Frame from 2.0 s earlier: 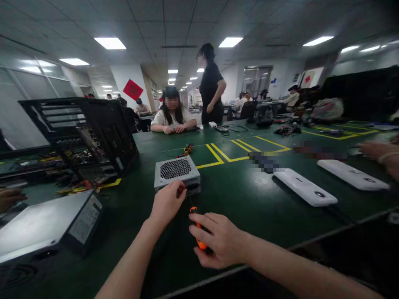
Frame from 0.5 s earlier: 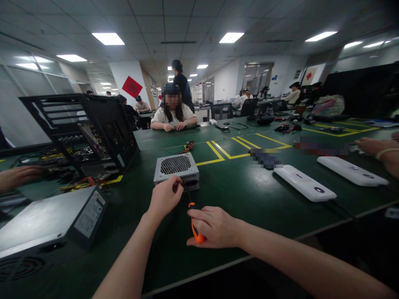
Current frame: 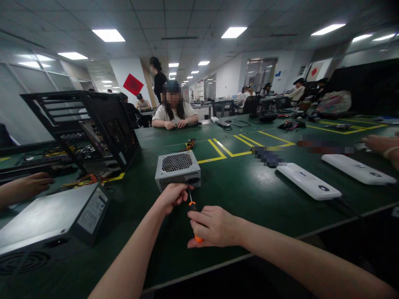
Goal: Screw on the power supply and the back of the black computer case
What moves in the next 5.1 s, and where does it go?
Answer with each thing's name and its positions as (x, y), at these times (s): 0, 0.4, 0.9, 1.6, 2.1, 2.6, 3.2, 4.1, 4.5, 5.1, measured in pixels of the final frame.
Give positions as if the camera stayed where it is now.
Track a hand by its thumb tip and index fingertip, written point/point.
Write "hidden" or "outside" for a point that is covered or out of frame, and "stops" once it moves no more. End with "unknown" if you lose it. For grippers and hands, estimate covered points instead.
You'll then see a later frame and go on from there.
right hand: (191, 250)/(194, 229) (192, 254)/(187, 232) (192, 258)/(188, 232) (192, 254)/(189, 232) (193, 254)/(186, 229) (191, 257)/(189, 228) (192, 255)/(189, 227) (192, 254)/(186, 231) (192, 258)/(191, 228) (192, 254)/(189, 231)

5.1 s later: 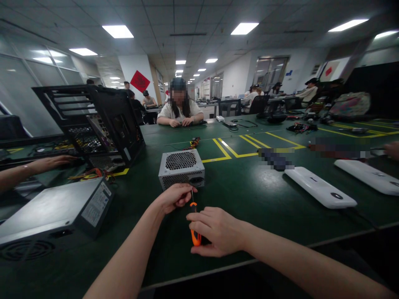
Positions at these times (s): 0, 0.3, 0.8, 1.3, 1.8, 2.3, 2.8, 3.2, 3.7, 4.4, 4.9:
orange and black screwdriver: (194, 211) (194, 211) (193, 211) (194, 212) (196, 210) (194, 211) (196, 207) (201, 206) stops
left hand: (194, 187)/(197, 192) (193, 187)/(198, 185) (191, 188)/(197, 185) (190, 187)/(197, 185) (190, 187)/(197, 184) (190, 187)/(197, 184) (191, 187)/(196, 186) (188, 183)/(191, 175) stops
right hand: (194, 256)/(191, 232) (195, 255)/(187, 230) (195, 255)/(189, 228) (193, 257)/(195, 231) (192, 257)/(195, 229) (194, 256)/(187, 227) (195, 246)/(199, 223) (203, 225)/(200, 216) (200, 226)/(200, 223) (202, 224)/(203, 221) (198, 221)/(200, 211)

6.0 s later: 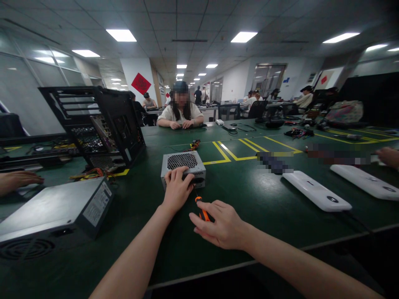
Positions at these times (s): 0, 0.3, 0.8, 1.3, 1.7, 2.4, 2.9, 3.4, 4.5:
right hand: (200, 231)/(192, 217) (198, 234)/(197, 223) (197, 242)/(191, 221) (195, 249)/(200, 223) (198, 244)/(190, 218) (194, 250)/(195, 221) (194, 245)/(196, 220) (198, 229)/(203, 218) (197, 238)/(196, 222)

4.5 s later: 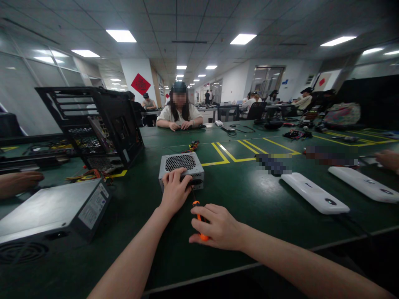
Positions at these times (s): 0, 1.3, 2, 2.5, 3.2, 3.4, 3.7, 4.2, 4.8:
right hand: (194, 241)/(193, 225) (192, 255)/(191, 227) (193, 253)/(195, 226) (198, 235)/(196, 224) (200, 227)/(197, 221) (198, 236)/(199, 226) (198, 240)/(191, 226) (200, 242)/(193, 225) (198, 247)/(197, 227)

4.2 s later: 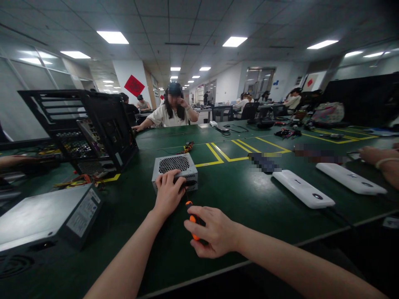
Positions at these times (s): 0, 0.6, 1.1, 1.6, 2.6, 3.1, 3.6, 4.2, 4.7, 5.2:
right hand: (193, 243)/(186, 226) (191, 248)/(190, 228) (188, 240)/(187, 224) (195, 225)/(195, 222) (196, 228)/(192, 223) (190, 228)/(193, 210) (195, 230)/(195, 225) (196, 227)/(193, 222) (188, 232)/(192, 220) (187, 246)/(186, 216)

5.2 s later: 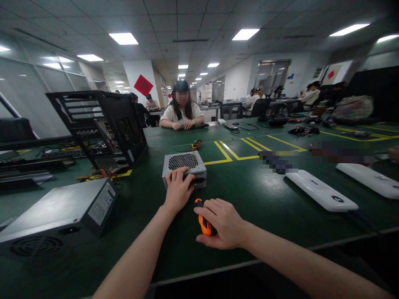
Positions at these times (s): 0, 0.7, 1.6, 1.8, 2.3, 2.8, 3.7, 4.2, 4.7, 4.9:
left hand: (193, 184)/(194, 179) (188, 190)/(192, 191) (198, 192)/(199, 194) (197, 190)/(197, 194) (198, 189)/(197, 195) (198, 190)/(197, 196) (199, 189)/(196, 196) (201, 188)/(197, 196) (196, 193)/(202, 185) (196, 193)/(201, 184)
right hand: (197, 240)/(195, 212) (199, 238)/(199, 221) (196, 251)/(194, 225) (198, 247)/(189, 228) (194, 252)/(192, 225) (194, 250)/(191, 227) (199, 241)/(196, 222) (200, 240)/(195, 224) (198, 242)/(195, 221) (201, 240)/(194, 220)

